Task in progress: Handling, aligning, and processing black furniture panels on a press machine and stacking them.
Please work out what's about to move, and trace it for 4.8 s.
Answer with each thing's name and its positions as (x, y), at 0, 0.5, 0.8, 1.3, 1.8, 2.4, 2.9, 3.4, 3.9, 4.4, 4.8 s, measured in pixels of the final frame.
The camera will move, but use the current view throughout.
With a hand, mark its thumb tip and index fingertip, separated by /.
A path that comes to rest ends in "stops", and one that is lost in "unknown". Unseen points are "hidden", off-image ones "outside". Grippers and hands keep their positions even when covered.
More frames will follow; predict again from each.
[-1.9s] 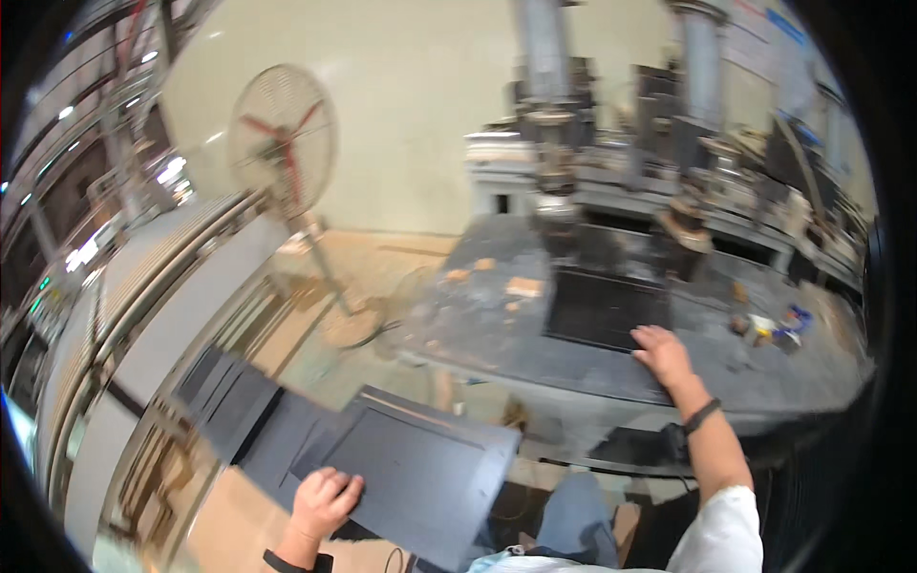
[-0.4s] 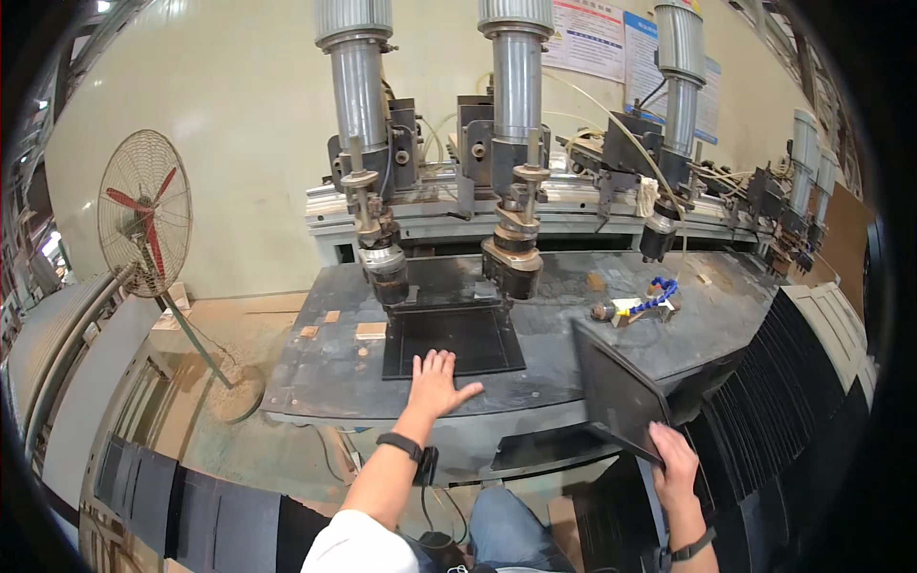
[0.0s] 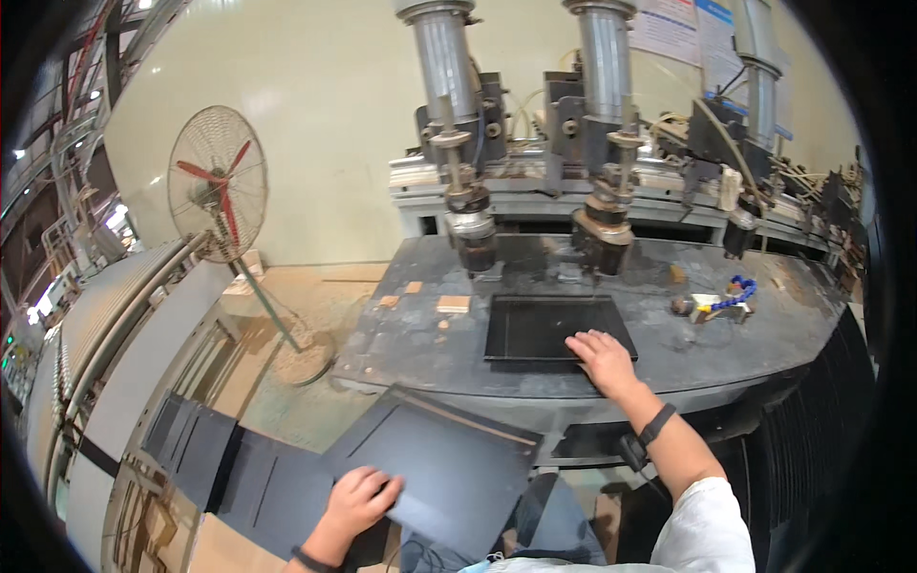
black furniture panel: (434, 467) (187, 454) (195, 442) (195, 442) (195, 442) (195, 442) hidden hidden hidden hidden hidden
black furniture panel: (556, 329) (529, 309) (535, 317) (535, 317) (513, 355) (209, 457) (199, 450) (199, 450) (199, 450) (199, 450) hidden
black furniture panel: hidden hidden hidden (710, 485) (626, 377) (530, 312) (534, 317) (534, 317) (502, 391) (214, 453) (188, 450)
black furniture panel: hidden hidden hidden hidden hidden hidden hidden (719, 488) (606, 374) (526, 315) (533, 317)
left hand: (390, 493)/(400, 482) (178, 471)/(174, 456) (221, 482)/(203, 459) (416, 394)/(416, 358) (535, 410)/(529, 378) (206, 492)/(203, 474) (221, 479)/(200, 457) (528, 394)/(524, 352) (482, 437)/(492, 414) (207, 496)/(204, 476) (192, 467)/(181, 450)
right hand: (581, 362)/(573, 342) (564, 353)/(562, 324) (654, 415)/(668, 386) (682, 544)/(703, 513) (685, 420)/(676, 398) (566, 352)/(565, 328) (680, 457)/(709, 426) (693, 550)/(714, 522) (674, 416)/(664, 396) (568, 355)/(565, 332) (677, 387)/(686, 363)

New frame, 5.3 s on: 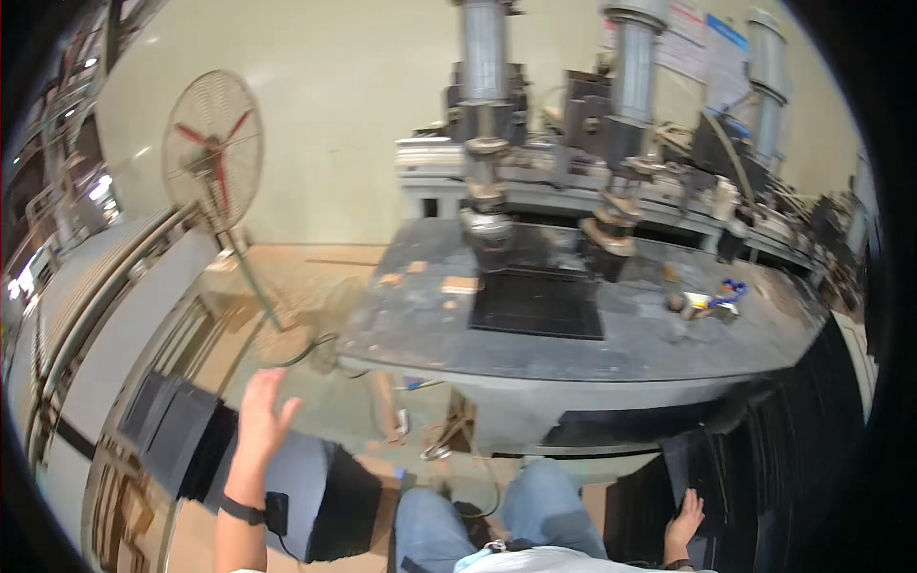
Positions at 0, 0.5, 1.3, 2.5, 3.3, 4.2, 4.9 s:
black furniture panel: (536, 305) (530, 310) (174, 433) (179, 431) hidden hidden hidden
black furniture panel: (693, 476) (666, 381) (529, 297) (536, 304) (174, 423) (184, 428) (184, 428)
black furniture panel: hidden hidden hidden (712, 392) (532, 298) (547, 302) (475, 437)
dusty black furniture panel: hidden hidden hidden hidden hidden (840, 351) (548, 317)
left hand: (296, 405)/(280, 374) (554, 360)/(529, 322) (174, 460)/(169, 445) (547, 348)/(526, 314) (173, 467)/(169, 445) (460, 382)/(457, 346) (419, 471)/(437, 457)
right hand: (680, 520)/(691, 493) (712, 429)/(706, 408) (568, 338)/(565, 312) (717, 478)/(723, 453) (577, 341)/(577, 316) unknown

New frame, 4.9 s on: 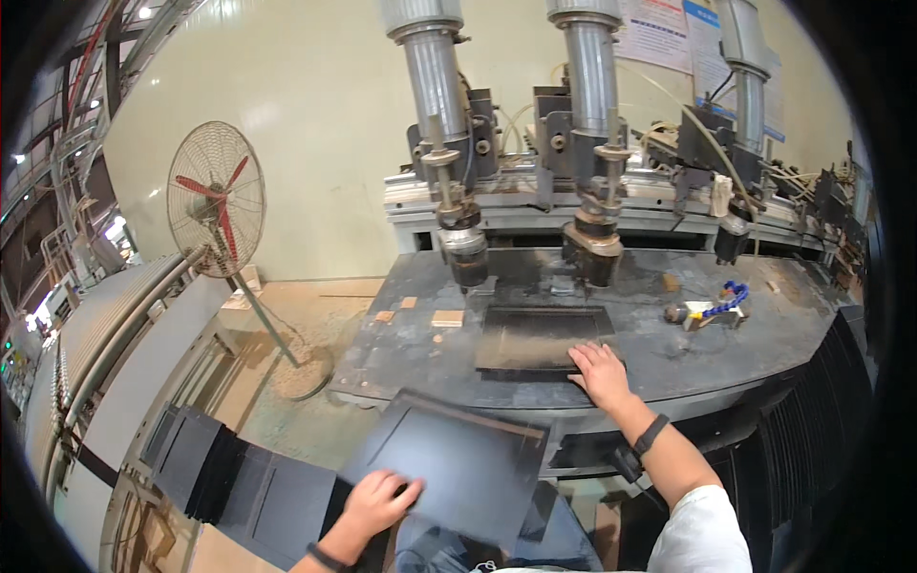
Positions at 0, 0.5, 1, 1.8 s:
black furniture panel: (451, 466) (173, 448) (182, 450) (182, 450)
dusty black furniture panel: (545, 340) (535, 321) (522, 332) (505, 404)
left hand: (405, 497)/(421, 484) (175, 472)/(169, 453) (193, 467)/(172, 455) (495, 445)/(500, 420)
right hand: (574, 374)/(575, 354) (569, 354)/(564, 319) unknown

